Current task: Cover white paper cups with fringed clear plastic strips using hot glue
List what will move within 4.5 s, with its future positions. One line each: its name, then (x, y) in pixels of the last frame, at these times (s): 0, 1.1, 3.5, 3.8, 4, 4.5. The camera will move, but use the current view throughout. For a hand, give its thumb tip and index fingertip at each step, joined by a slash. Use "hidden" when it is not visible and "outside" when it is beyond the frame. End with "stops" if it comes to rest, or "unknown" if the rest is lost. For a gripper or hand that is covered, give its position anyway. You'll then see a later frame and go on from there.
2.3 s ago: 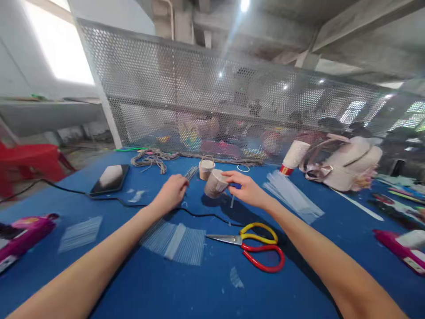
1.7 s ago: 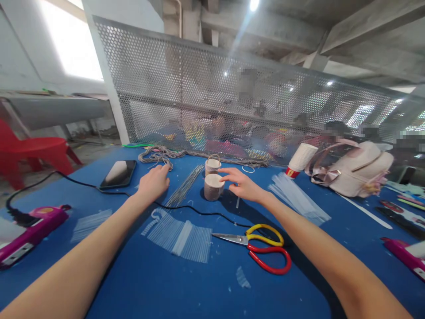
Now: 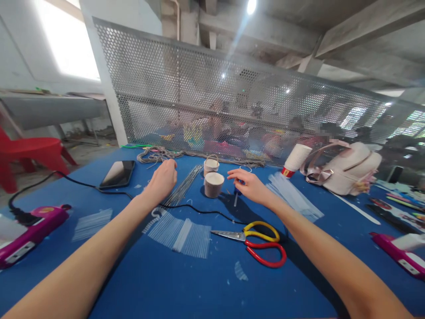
twine-wrapped paper cup with clear plastic fringe: (213, 184) (213, 184) (215, 181) (216, 182) (222, 178) (216, 186)
left hand: (173, 170)/(178, 169) (166, 193)/(174, 187) unknown
right hand: (236, 181)/(226, 181) (253, 220)/(242, 222) (227, 183)/(221, 186) (225, 182)/(222, 185) (229, 175)/(225, 177) (237, 157)/(229, 161)

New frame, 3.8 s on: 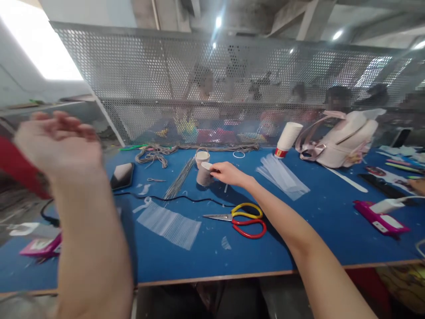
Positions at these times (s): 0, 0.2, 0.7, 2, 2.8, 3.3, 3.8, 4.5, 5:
twine-wrapped paper cup with clear plastic fringe: (205, 175) (209, 171) (203, 180) (197, 182) (196, 181) (196, 183) (191, 178) (190, 177) (186, 171)
right hand: (212, 174)/(210, 177) (214, 169)/(211, 170) (215, 154)/(210, 157) (205, 171)/(204, 169) (199, 179)/(198, 178) (199, 178)/(200, 181) (200, 181)/(201, 186) (199, 177)/(204, 176) (226, 162)/(220, 164)

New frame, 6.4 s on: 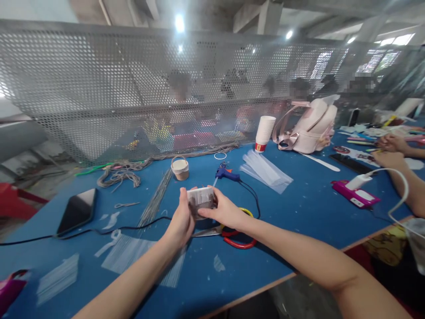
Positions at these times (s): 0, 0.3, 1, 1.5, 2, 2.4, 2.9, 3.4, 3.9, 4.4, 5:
twine-wrapped paper cup with clear plastic fringe: (201, 201) (204, 199) (202, 206) (204, 208) (197, 202) (201, 200) (197, 198) (185, 201) (162, 205) (176, 218) (153, 208)
left hand: (185, 187)/(200, 186) (197, 195)/(192, 187) (194, 195)/(204, 193) (198, 195)/(204, 192) (187, 189)/(201, 189) (195, 196)/(200, 184) (195, 194)/(196, 186) (173, 186)/(186, 184) (155, 194)/(168, 192) (171, 200)/(184, 202) (152, 195)/(165, 191)
right hand: (196, 213)/(203, 186) (201, 216)/(209, 182) (212, 190)/(202, 189) (208, 196)/(206, 193) (216, 186)/(209, 185) (207, 203)/(207, 183) (207, 202)/(207, 181) (205, 214)/(195, 195) (185, 203)/(167, 200) (181, 173)/(178, 170) (177, 179)/(168, 179)

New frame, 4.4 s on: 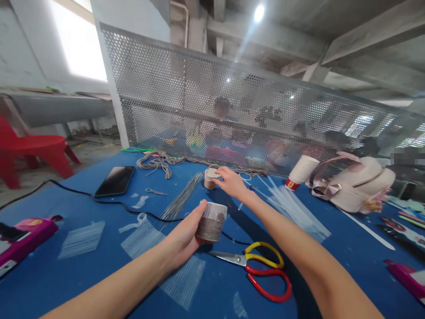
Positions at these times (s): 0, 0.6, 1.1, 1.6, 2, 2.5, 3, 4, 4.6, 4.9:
twine-wrapped paper cup with clear plastic fringe: (212, 222) (198, 203) (197, 201) (199, 205) (217, 191) (219, 193) (219, 193) (213, 186) stops
left hand: (207, 201)/(217, 209) (194, 189)/(205, 190) (195, 197)/(201, 194) (195, 196)/(205, 199) (201, 210)/(200, 207) (221, 265)/(222, 269) (222, 293)/(221, 295) (199, 209)/(209, 205) (204, 218)/(210, 216) (216, 232)/(219, 234)
right hand: (215, 179)/(213, 176) (222, 183)/(212, 180) (225, 206)/(210, 192) (216, 199)/(210, 198) (225, 194)/(221, 195) (250, 180)/(251, 193) (231, 189)/(232, 196) (227, 190)/(223, 191) (225, 192)/(221, 193) (231, 193)/(227, 194)

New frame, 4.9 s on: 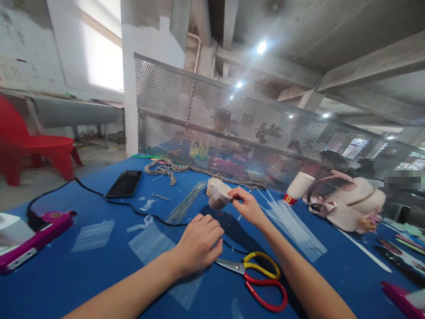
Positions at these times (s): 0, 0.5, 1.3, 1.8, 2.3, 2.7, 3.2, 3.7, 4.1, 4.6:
twine-wrapped paper cup with clear plastic fringe: (218, 194) (220, 209) (215, 206) (201, 199) (198, 195) (193, 192) (197, 199) (200, 199) (207, 202) (214, 203)
left hand: (219, 237)/(222, 239) (203, 211)/(205, 206) (214, 214)/(205, 207) (205, 210)/(192, 199) (195, 199)/(190, 196) (186, 194)/(188, 194) (192, 200)/(190, 201) (199, 203)/(193, 203) (210, 212)/(197, 205) (207, 212)/(202, 206)
right hand: (234, 201)/(230, 202) (233, 207)/(233, 209) (233, 204)/(225, 199) (222, 193)/(209, 200) (229, 191)/(215, 191) (230, 205)/(221, 198) (228, 207)/(219, 201) (229, 203)/(221, 195) (224, 200)/(219, 193) (225, 200)/(219, 202)

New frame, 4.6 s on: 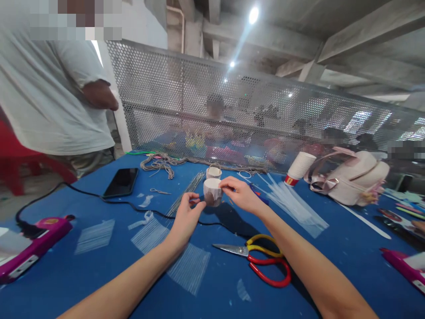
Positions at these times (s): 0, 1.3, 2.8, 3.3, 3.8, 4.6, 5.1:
twine-wrapped paper cup with clear plastic fringe: (212, 192) (215, 193) (215, 193) (214, 194) (217, 195) (225, 201) (225, 201)
scissors with red and yellow handles: (258, 257) (258, 257) (258, 257) (258, 257) (258, 257) (260, 253) (246, 251)
left hand: (206, 202)/(200, 197) (206, 186)/(208, 178) (202, 189)/(205, 188) (221, 189)/(221, 186) (220, 199)/(217, 201) (183, 258)/(186, 258) unknown
right hand: (223, 189)/(217, 192) (266, 221)/(253, 221) (264, 252)/(256, 253) (263, 254)/(256, 254) (267, 262)/(257, 255) (270, 262)/(257, 247) (241, 260)/(234, 240)

